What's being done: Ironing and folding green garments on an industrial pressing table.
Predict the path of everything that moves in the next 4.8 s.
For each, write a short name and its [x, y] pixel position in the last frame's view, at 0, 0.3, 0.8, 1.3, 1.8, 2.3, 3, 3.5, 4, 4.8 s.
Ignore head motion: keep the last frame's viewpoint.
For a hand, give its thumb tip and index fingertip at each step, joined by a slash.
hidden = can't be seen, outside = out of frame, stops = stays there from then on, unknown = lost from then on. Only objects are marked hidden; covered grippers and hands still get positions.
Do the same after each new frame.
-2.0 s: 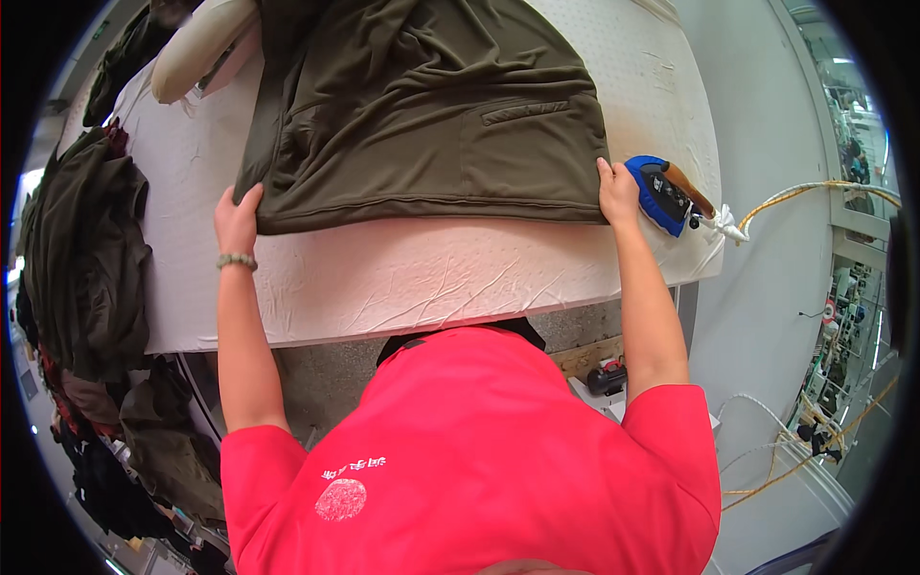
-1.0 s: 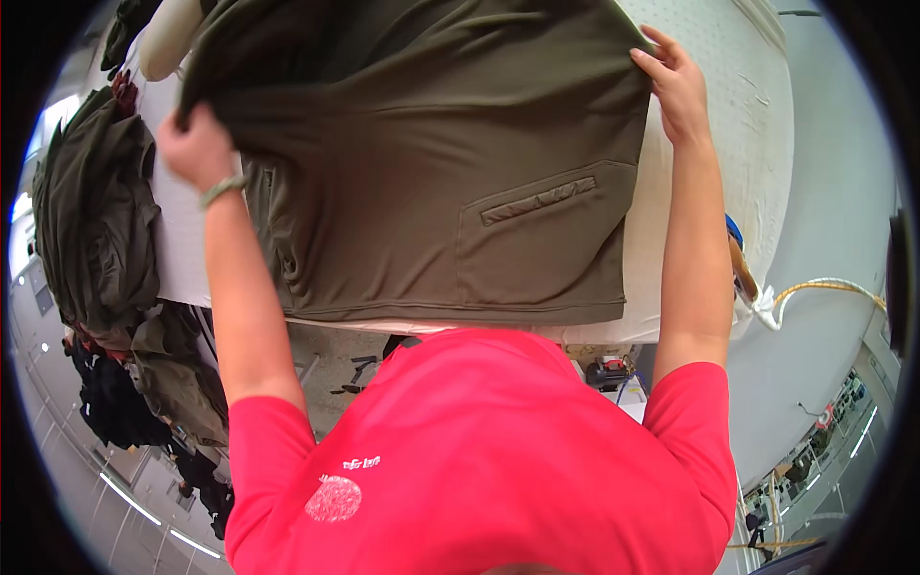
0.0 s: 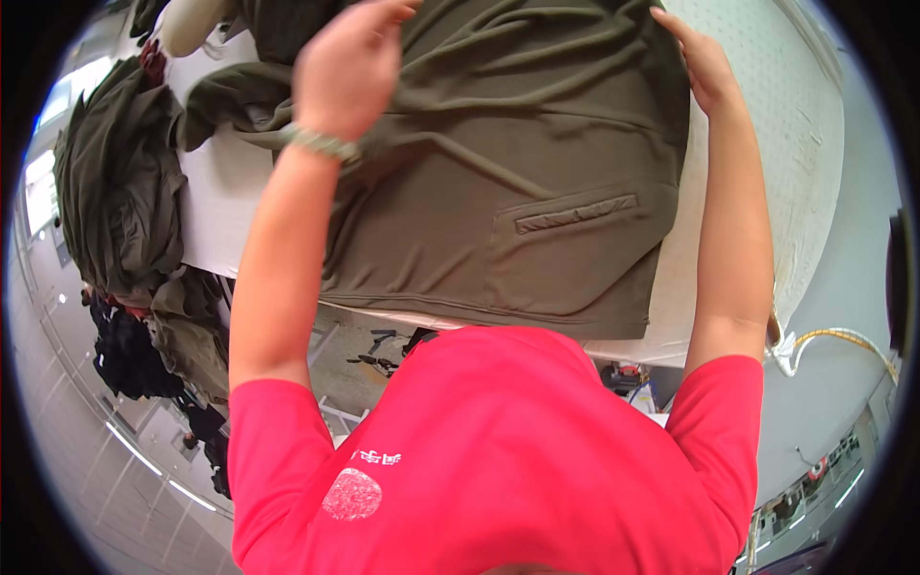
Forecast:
olive green jacket: [482, 165] [479, 170] [473, 159] [469, 129] [478, 135] [464, 134] [456, 114] [467, 124] [464, 120] [463, 142]
left hand: [398, 34]/[386, 1] [387, 77]/[375, 67] [385, 70]/[376, 65] [268, 13]/[262, 15] [369, 100]/[356, 88] [660, 155]/[632, 138] [541, 144]/[566, 113] [604, 180]/[606, 122] [562, 139]/[573, 115] [406, 146]/[400, 97]
right hand: [653, 18]/[647, 29] [661, 11]/[655, 21] [658, 14]/[677, 21] [645, 4]/[662, 7] [659, 114]/[669, 118] [677, 135]/[667, 118] [591, 63]/[552, 65] [665, 28]/[627, 16] [658, 121]/[657, 123] [580, 150]/[603, 100]

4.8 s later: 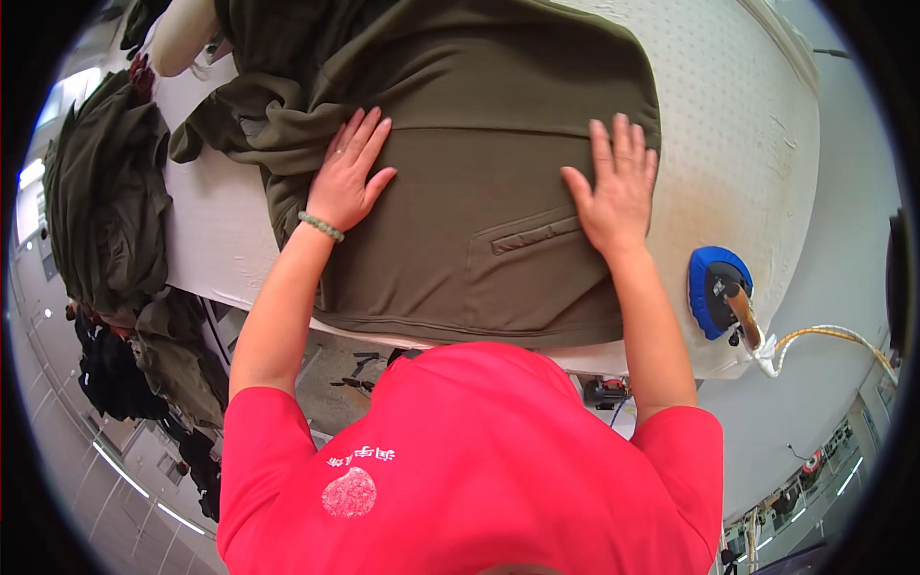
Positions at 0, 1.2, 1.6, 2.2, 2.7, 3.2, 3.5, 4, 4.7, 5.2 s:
olive green jacket: [446, 165] [437, 193] [455, 162] stops
blue steam iron with wooden handle: [724, 295] [724, 295] [724, 295] [724, 295] [724, 295] [720, 286] [727, 294] [579, 137] [525, 197] [546, 233]
left hand: [391, 169]/[387, 121] [610, 262]/[627, 220] [504, 208]/[499, 157] [630, 192]/[635, 141] [572, 169]/[592, 126] [639, 210]/[663, 166] [471, 137]/[462, 80] [421, 201]/[396, 158] [385, 283]/[379, 271] [430, 305]/[426, 289]
right hand: [559, 174]/[582, 124] [620, 329]/[645, 318] [604, 230]/[617, 201] [632, 143]/[649, 123] [580, 137]/[603, 91] [730, 294]/[752, 277] [736, 294]/[749, 288] [599, 129]/[612, 106] [557, 215]/[544, 182] [561, 253]/[566, 235]

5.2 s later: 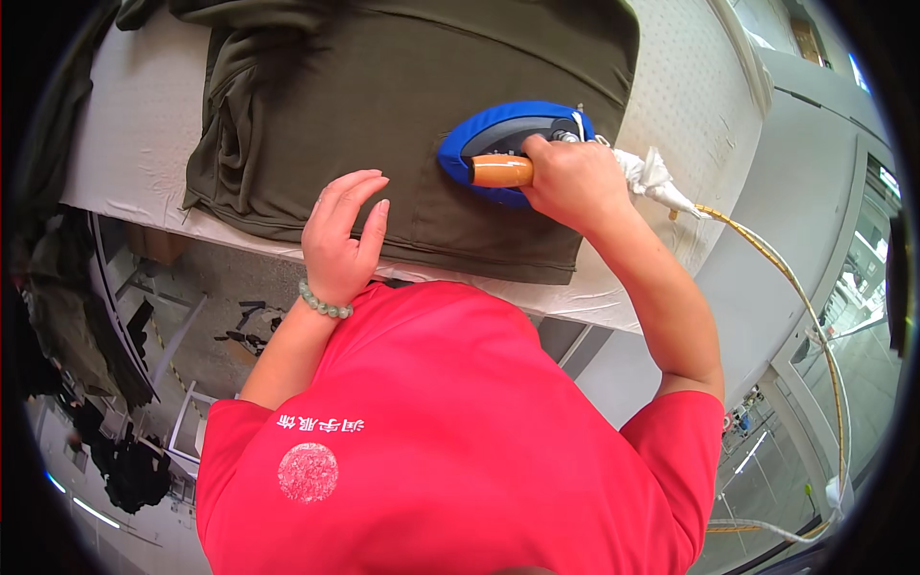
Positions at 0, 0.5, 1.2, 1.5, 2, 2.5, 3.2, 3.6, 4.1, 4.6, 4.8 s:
olive green jacket: [402, 115] [402, 115] [441, 109] [445, 118] [431, 125] [431, 125] [431, 125] [399, 123] [387, 56] [382, 72] [379, 90]
blue steam iron with wooden handle: [515, 151] [665, 174] stops
left hand: [382, 203]/[384, 182] [455, 147]/[422, 84] [464, 132]/[413, 62] [462, 129]/[414, 58] [492, 179]/[497, 131] [502, 193]/[502, 140] [461, 192]/[448, 139] [195, 145]/[198, 153] [184, 36]/[176, 55] [193, 78]/[194, 106] [199, 110]/[192, 127]
right hand: [527, 173]/[535, 156] [670, 163]/[692, 160] [552, 134]/[569, 135] [561, 130]/[573, 131] [537, 178]/[567, 138] [517, 185]/[557, 137] [547, 186]/[577, 149] [564, 218]/[568, 229] [634, 162]/[633, 181] [622, 188]/[614, 207] [610, 186]/[613, 204]

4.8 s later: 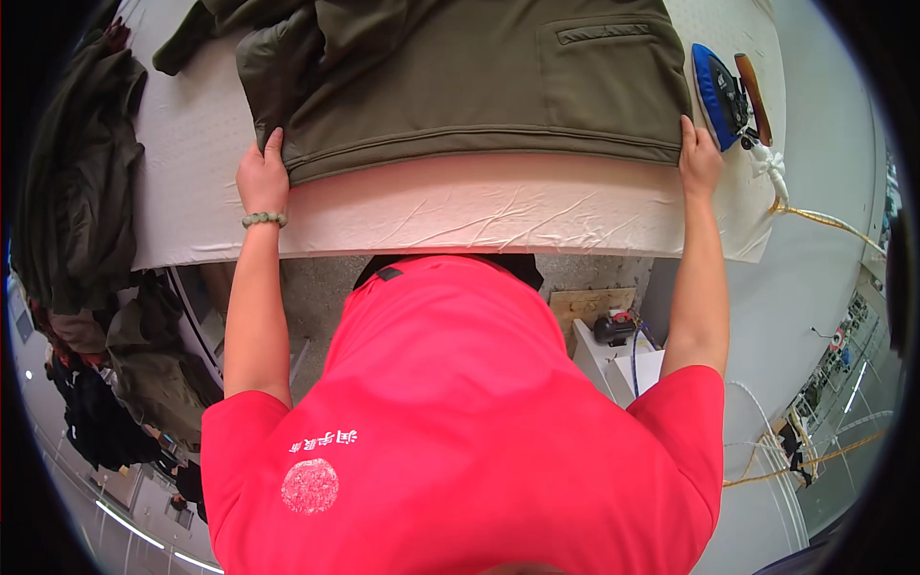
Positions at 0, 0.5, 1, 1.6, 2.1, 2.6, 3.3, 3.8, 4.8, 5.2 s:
olive green jacket: [460, 79] [482, 79] [482, 79] [482, 79] [474, 80] [445, 68] [390, 48] [390, 48] [419, 64] [415, 69]
blue steam iron with wooden handle: [726, 96] [726, 96] [726, 96] [708, 168] [656, 167] [386, 156] [361, 175] [350, 178] [494, 138] [481, 144]
left hand: [280, 136]/[274, 157] [465, 142]/[484, 100] [619, 192]/[628, 141] [475, 178]/[465, 132] [267, 163]/[273, 172] [292, 156]/[303, 167] [258, 163]/[265, 163] [253, 150]/[258, 146] [286, 153]/[286, 164] [289, 154]/[288, 167]
right hand: [684, 119]/[690, 137] [559, 158]/[579, 116] [731, 116]/[759, 101] [722, 170]/[724, 160] [664, 169]/[676, 156] [399, 171]/[413, 136] [361, 195]/[392, 146] [358, 201]/[367, 175] [499, 151]/[518, 132] [488, 154]/[513, 140]

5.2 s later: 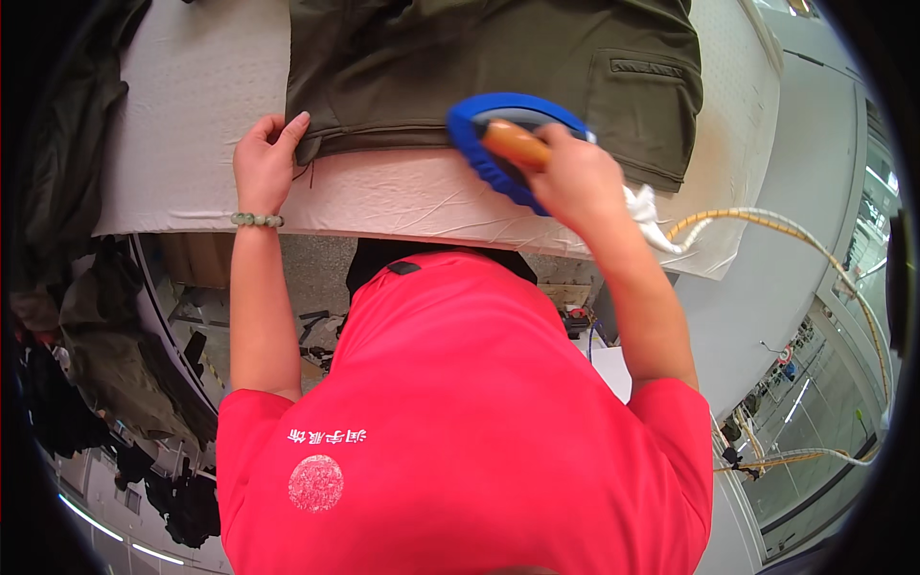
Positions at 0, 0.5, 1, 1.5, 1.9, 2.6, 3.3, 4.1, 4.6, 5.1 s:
olive green jacket: [489, 60] [518, 75] [575, 83] [496, 79] [457, 93] [444, 123] [512, 65] [511, 63] [521, 89] [494, 63]
blue steam iron with wooden handle: [517, 145] [710, 182] [721, 185] stops
left hand: [304, 117]/[297, 131] [280, 88]/[273, 104] [250, 81]/[233, 95] [302, 78]/[276, 92] [299, 92]/[292, 89] [302, 111]/[293, 103] [293, 103]/[269, 109] [277, 124]/[275, 156] [275, 125]/[266, 161] [274, 128]/[268, 162]
right hand: [525, 157]/[548, 147] [725, 182]/[732, 187] [667, 151]/[669, 174] [690, 142]/[681, 167] [699, 153]/[690, 176] [710, 160]/[702, 185] [689, 158]/[674, 179] [663, 164]/[661, 180] [667, 168]/[668, 188] [626, 190]/[658, 169]

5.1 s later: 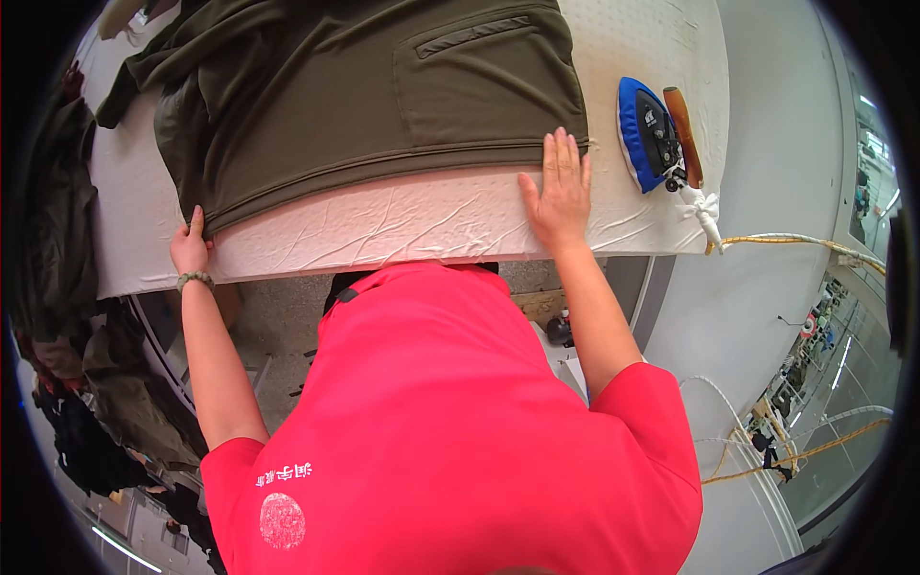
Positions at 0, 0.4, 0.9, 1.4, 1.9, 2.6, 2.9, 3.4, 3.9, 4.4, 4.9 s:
olive green jacket: [367, 89] [368, 89] [365, 104] [326, 103] [321, 104] [364, 75] [366, 66] [377, 66] [352, 86] [255, 116] [161, 120]
blue steam iron with wooden handle: [654, 134] [654, 134] [629, 153] [298, 196] [585, 148] [661, 158] [661, 158] [661, 158] [661, 158] [661, 158] hidden
left hand: [199, 202]/[205, 229] [200, 203]/[206, 227] [193, 211]/[207, 219] [191, 213]/[211, 205] [194, 221]/[212, 214] [178, 212]/[195, 205] [172, 217]/[188, 203] [154, 228]/[168, 209] [212, 180]/[221, 177] [154, 268]/[167, 243] unknown
right hand: [525, 174]/[554, 138] [643, 131]/[682, 112] [635, 147]/[644, 143] [317, 211]/[315, 174] [594, 138]/[613, 147] [587, 124]/[585, 143] [578, 121]/[569, 144] [644, 129]/[635, 128] [541, 111]/[557, 83] outside outside

